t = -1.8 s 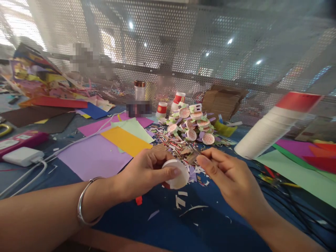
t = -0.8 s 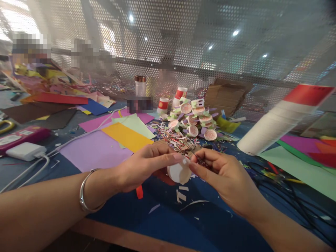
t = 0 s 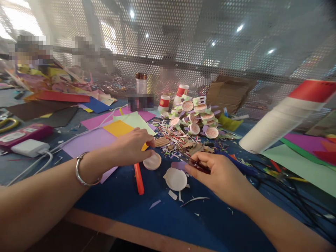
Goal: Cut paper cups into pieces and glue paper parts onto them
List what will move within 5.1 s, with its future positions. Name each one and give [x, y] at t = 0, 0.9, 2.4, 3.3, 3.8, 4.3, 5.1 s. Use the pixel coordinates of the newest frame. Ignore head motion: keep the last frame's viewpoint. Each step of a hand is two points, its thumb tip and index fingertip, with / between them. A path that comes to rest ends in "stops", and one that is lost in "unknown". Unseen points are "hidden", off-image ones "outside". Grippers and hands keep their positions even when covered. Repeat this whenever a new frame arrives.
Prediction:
white paper cup bottom: [176, 179] [176, 179] [183, 168] [177, 161] [178, 161] [177, 163] [176, 155]
white paper cup bottom: [152, 162] [175, 162] [171, 160] [175, 157] [176, 157] [175, 159] [177, 152]
small dark thread snips: [198, 167] [196, 156] [200, 160] [200, 159] [202, 159] [199, 160] [201, 162]
left hand: [154, 152]/[153, 150] [174, 152]/[168, 154] [180, 147]/[175, 152] [185, 156]/[179, 149] [180, 161]/[180, 140] [185, 160]/[185, 151] [187, 166]/[185, 160]
right hand: [182, 165]/[193, 174] [183, 157]/[184, 162] [189, 157]/[191, 160] [186, 158]/[190, 159] [189, 158]/[190, 158] [185, 157]/[187, 160] [184, 161]/[186, 166]

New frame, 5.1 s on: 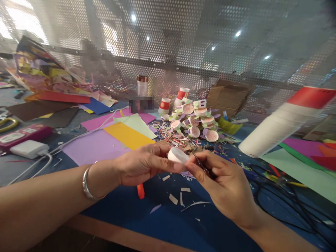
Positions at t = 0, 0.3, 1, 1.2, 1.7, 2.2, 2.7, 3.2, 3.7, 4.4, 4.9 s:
small dark thread snips: [203, 167] [203, 164] [208, 173] [207, 174] [208, 172] [203, 171] [198, 170] [204, 160] [205, 159] [203, 150] [199, 153]
left hand: [189, 170]/[187, 164] [188, 177]/[187, 164] [186, 184]/[192, 164] [184, 184]/[190, 157] [185, 180]/[192, 151] [187, 172]/[192, 150] [185, 166]/[192, 147] [177, 166]/[179, 169] [184, 171]/[180, 172] [182, 148]/[191, 156] [185, 180]/[187, 142]
right hand: [186, 165]/[188, 170] [189, 163]/[191, 170] [191, 171]/[195, 176] [190, 170]/[193, 175] [191, 170]/[194, 173] [187, 170]/[190, 171] [182, 172]/[183, 169] [187, 162]/[190, 156] [189, 161]/[189, 158] [193, 155]/[191, 159] [194, 159]/[190, 155]

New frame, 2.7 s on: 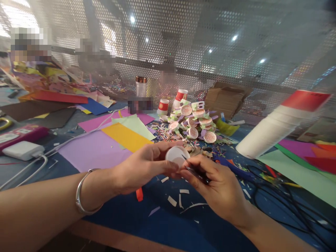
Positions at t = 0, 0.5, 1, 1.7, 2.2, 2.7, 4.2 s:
white paper cup bottom: [177, 159] [177, 162] [178, 164] [181, 163] [175, 159] [168, 149] [169, 153]
small dark thread snips: [196, 172] [202, 162] [204, 160] [201, 152] [198, 154] [186, 166] [181, 168]
left hand: [184, 167]/[190, 149] [175, 168]/[177, 170] [183, 173]/[179, 174] [180, 149]/[189, 158] [184, 182]/[185, 143] [175, 165]/[180, 140] [167, 161]/[180, 144]
right hand: [180, 173]/[181, 171] [186, 164]/[189, 158] [188, 163]/[188, 160] [192, 157]/[190, 161] [193, 161]/[188, 156] [183, 170]/[179, 166] [178, 172]/[181, 179]

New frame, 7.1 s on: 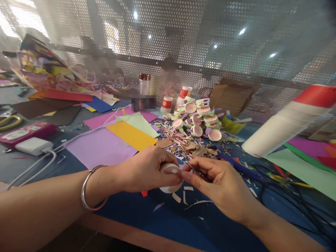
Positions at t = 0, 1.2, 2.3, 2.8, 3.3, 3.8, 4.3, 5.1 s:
white paper cup bottom: [171, 178] [178, 167] [178, 166] [179, 159] [177, 164] [180, 178] [178, 156] [177, 150]
small dark thread snips: [195, 170] [199, 168] [205, 159] [200, 159] [201, 161] [206, 171] [203, 159] [189, 163]
left hand: [183, 179]/[176, 181] [186, 166]/[186, 171] [187, 165]/[177, 172] [186, 159]/[174, 154] [188, 169]/[180, 159] [188, 176]/[182, 173] [181, 176]/[188, 147] [176, 162]/[188, 143]
right hand: [180, 173]/[181, 177] [187, 170]/[189, 174] [196, 163]/[202, 173] [190, 161]/[189, 162] [188, 166]/[187, 162] [188, 177]/[188, 172] [202, 160]/[196, 163] [190, 166]/[200, 184]

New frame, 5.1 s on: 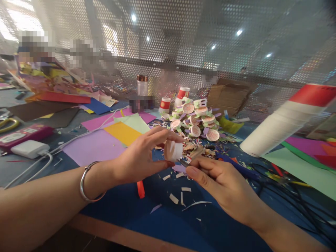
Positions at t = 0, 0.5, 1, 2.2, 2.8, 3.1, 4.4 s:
white paper cup bottom: [173, 150] [173, 152] [174, 152] [174, 158] [176, 157] [176, 173] [174, 166]
small dark thread snips: [186, 164] [185, 166] [186, 167] [191, 164] [203, 165] [197, 166] [194, 161]
left hand: [172, 163]/[184, 144] [175, 165]/[185, 143] [176, 165]/[185, 141] [165, 163]/[187, 151] [182, 161]/[182, 158] [186, 164]/[184, 180] [184, 168]/[173, 173]
right hand: [186, 166]/[197, 184] [184, 168]/[195, 185] [186, 167]/[202, 188] [189, 166]/[200, 186] [187, 168]/[191, 168] [182, 169]/[185, 170] [190, 168]/[189, 167]

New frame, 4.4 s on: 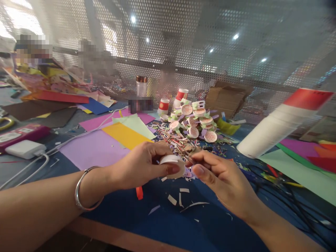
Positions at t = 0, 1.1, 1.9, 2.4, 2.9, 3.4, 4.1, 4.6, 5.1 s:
white paper cup bottom: [173, 167] [174, 169] [176, 167] [175, 167] [174, 162] [175, 160] [175, 167] [174, 166] [174, 159]
small dark thread snips: [193, 162] [197, 176] [203, 156] [192, 160] [194, 160] [197, 168] [199, 173] [203, 157] [194, 158]
left hand: [183, 169]/[172, 174] [181, 175]/[178, 179] [183, 172]/[181, 173] [185, 170]/[180, 156] [183, 164]/[177, 157] [177, 164]/[167, 164] [176, 171]/[168, 172] [182, 169]/[180, 161] [185, 184]/[183, 150]
right hand: [189, 169]/[187, 168] [188, 181]/[196, 187] [200, 156]/[200, 165] [184, 166]/[183, 168] [190, 160]/[185, 164] [186, 170]/[189, 173] [188, 177]/[196, 184] [195, 157]/[198, 166] [184, 162]/[185, 166]

